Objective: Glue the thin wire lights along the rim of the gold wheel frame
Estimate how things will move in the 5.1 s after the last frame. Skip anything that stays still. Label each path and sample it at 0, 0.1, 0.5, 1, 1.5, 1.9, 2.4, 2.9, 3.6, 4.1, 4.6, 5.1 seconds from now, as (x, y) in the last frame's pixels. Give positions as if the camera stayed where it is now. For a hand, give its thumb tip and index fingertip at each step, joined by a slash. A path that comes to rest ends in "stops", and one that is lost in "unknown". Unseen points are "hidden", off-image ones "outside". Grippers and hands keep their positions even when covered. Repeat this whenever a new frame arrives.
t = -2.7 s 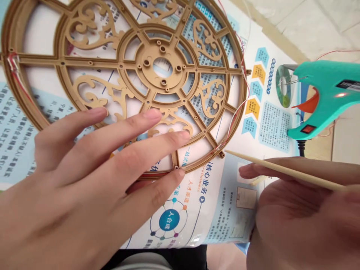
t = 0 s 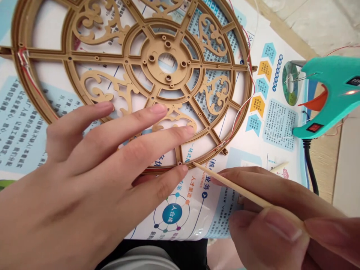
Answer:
thin wooden skewer: hidden hidden hidden hidden hidden (267, 105) (246, 136) stops
teal hot glue gun: (335, 89) (335, 89) (335, 89) (335, 89) (335, 89) (335, 89) (337, 93) outside (256, 243) (254, 234) (239, 219) (213, 217)

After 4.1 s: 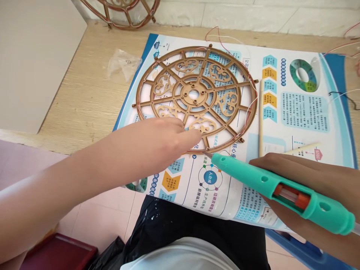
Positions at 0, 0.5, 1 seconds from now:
teal hot glue gun: (281, 192) (268, 186) (246, 186)
left hand: (180, 143)/(177, 153) (175, 142)/(188, 146) (178, 147)/(173, 152)
right hand: (257, 184)/(248, 179) (260, 183)/(247, 183) (247, 180)/(229, 177)

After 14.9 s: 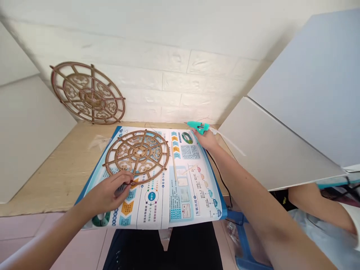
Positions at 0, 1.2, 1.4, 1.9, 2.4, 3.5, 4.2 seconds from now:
thin wooden skewer: (173, 160) (173, 160) (173, 160) (173, 160) (173, 160) (151, 168) (151, 169)
teal hot glue gun: (199, 127) (190, 133) (190, 136) stops
left hand: (127, 185)/(131, 185) (131, 186)/(135, 179) (129, 186)/(134, 179) (130, 186)/(134, 178) (130, 185)/(133, 185) (130, 185)/(131, 188) (131, 184)/(132, 189)
right hand: (190, 132)/(192, 129) (187, 141)/(189, 138) (186, 144)/(188, 140) (181, 169)/(186, 169) (178, 171)/(181, 174) (138, 176)/(138, 176) (137, 176)/(137, 177)

